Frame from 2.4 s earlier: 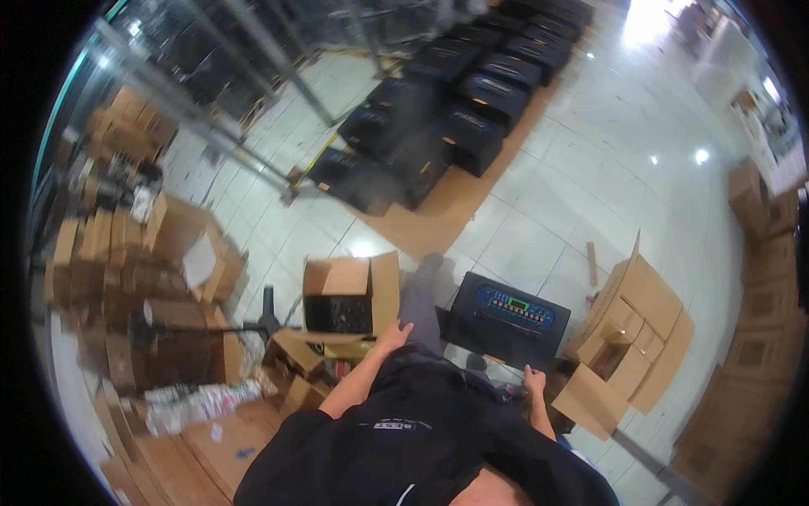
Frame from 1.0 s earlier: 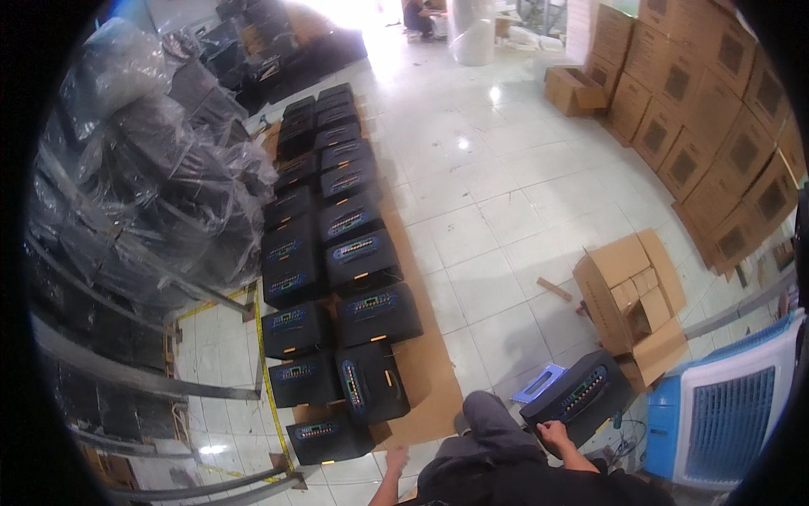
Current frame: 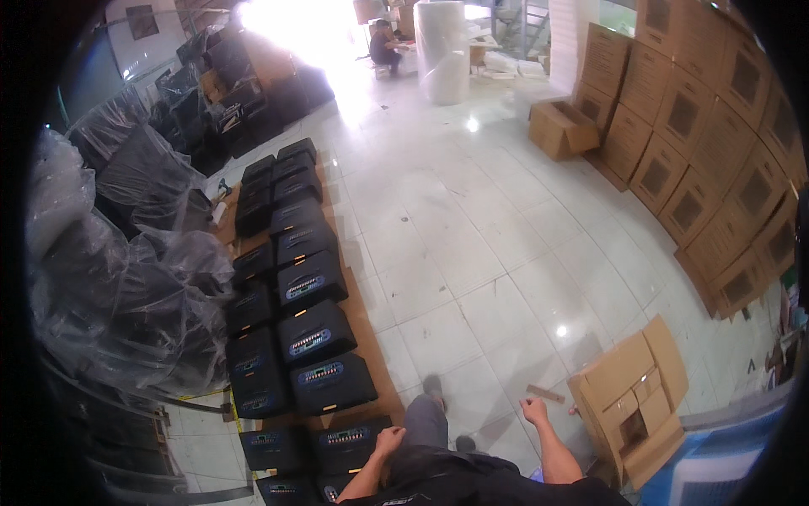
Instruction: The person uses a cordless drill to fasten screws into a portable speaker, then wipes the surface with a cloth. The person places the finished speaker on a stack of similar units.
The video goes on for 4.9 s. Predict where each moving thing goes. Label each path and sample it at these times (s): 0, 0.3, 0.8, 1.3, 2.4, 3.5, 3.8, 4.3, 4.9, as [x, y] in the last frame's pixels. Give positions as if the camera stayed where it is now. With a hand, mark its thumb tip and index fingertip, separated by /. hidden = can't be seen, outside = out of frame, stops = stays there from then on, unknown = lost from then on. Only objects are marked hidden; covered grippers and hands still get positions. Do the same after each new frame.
left hand: [404, 431]/[400, 431] [391, 384]/[387, 394] [378, 264]/[375, 272] [374, 218]/[372, 228] [356, 137]/[355, 144] [343, 98]/[342, 103] [341, 96]/[340, 100] [338, 83]/[337, 86] [339, 74]/[338, 77]
right hand: [518, 406]/[522, 409] [507, 358]/[515, 364] [483, 283]/[489, 292] [443, 168]/[449, 173] [403, 104]/[407, 107] [381, 85]/[385, 88] [376, 77]/[379, 79] [372, 77]/[375, 77] [367, 60]/[369, 61]

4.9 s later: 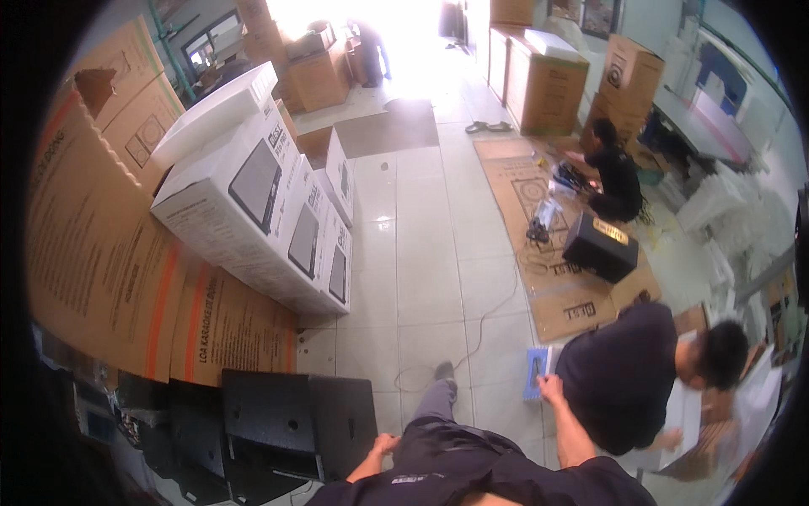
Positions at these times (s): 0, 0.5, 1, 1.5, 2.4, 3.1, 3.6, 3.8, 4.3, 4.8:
left hand: [401, 433]/[395, 436] [394, 272]/[389, 278] [399, 208]/[396, 216] [399, 130]/[396, 137] [402, 85]/[399, 89] [407, 62]/[405, 66] [405, 50]/[403, 53] [407, 46]/[406, 48] [413, 39]/[412, 42] [415, 32]/[413, 34]
right hand: [534, 379]/[539, 382] [508, 325]/[516, 336] [485, 157]/[489, 164] [478, 159]/[484, 166] [456, 79]/[460, 83] [446, 51]/[449, 54] [445, 51]/[447, 54] [444, 55]/[447, 58] [444, 32]/[446, 34] [443, 37]/[445, 39]

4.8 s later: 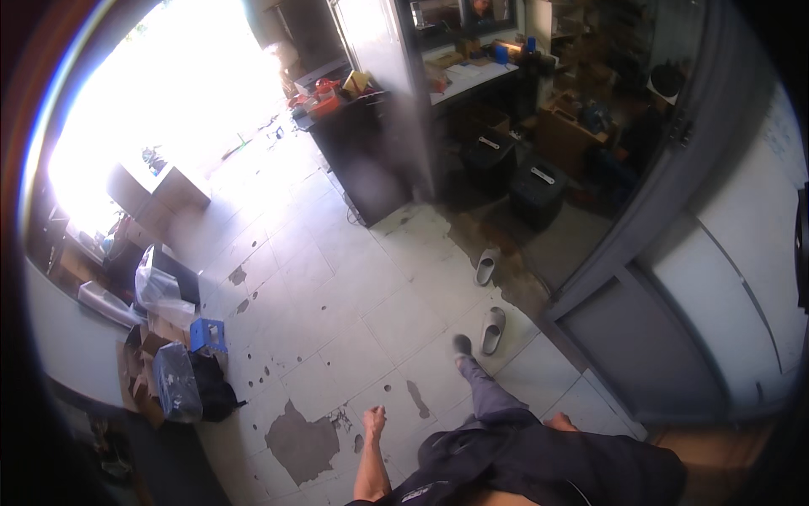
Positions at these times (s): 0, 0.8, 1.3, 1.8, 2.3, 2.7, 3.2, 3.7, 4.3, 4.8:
white door with dark gray frame: [384, 66] [384, 66] [384, 66] [415, 99] [369, 39] [363, 31] [389, 27] [394, 40] stops
left hand: [384, 407]/[382, 409] [371, 245]/[369, 250] [403, 65]/[397, 55] [394, 46]/[365, 47] [400, 44]/[375, 35] [415, 52]/[389, 40] [430, 41]/[418, 28] [435, 36]/[426, 23] [429, 42]/[404, 22] [421, 41]/[396, 24]
right hand: [541, 421]/[552, 422] [470, 247]/[478, 254] [474, 260]/[480, 274] [501, 176]/[501, 186] [497, 218]/[495, 226] [503, 186]/[502, 193] [476, 181]/[478, 190] [460, 215]/[464, 226] [419, 262]/[415, 275] [439, 293]/[432, 304]

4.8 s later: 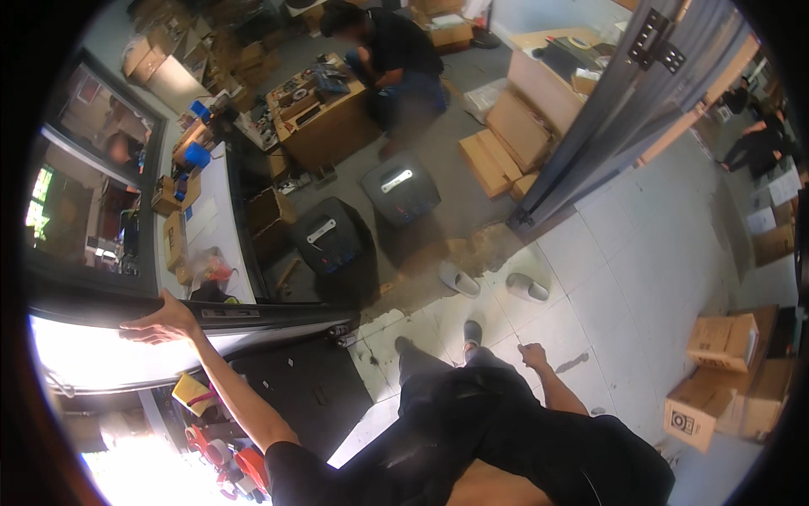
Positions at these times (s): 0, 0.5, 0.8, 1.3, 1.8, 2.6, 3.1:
white door with dark gray frame: [158, 349] [128, 341] [126, 336] [151, 342] [304, 256] hidden hidden
left hand: [157, 285]/[120, 324] [153, 292]/[127, 338] [153, 305]/[130, 345] [152, 325]/[135, 366] [401, 202]/[392, 191] [413, 151]/[410, 151] [386, 99]/[384, 104]
right hand: [517, 346]/[521, 353] [521, 328]/[523, 339] [512, 317]/[518, 326] [512, 271]/[517, 278] [527, 203]/[535, 205] [520, 205]/[525, 218] [497, 74]/[504, 77]

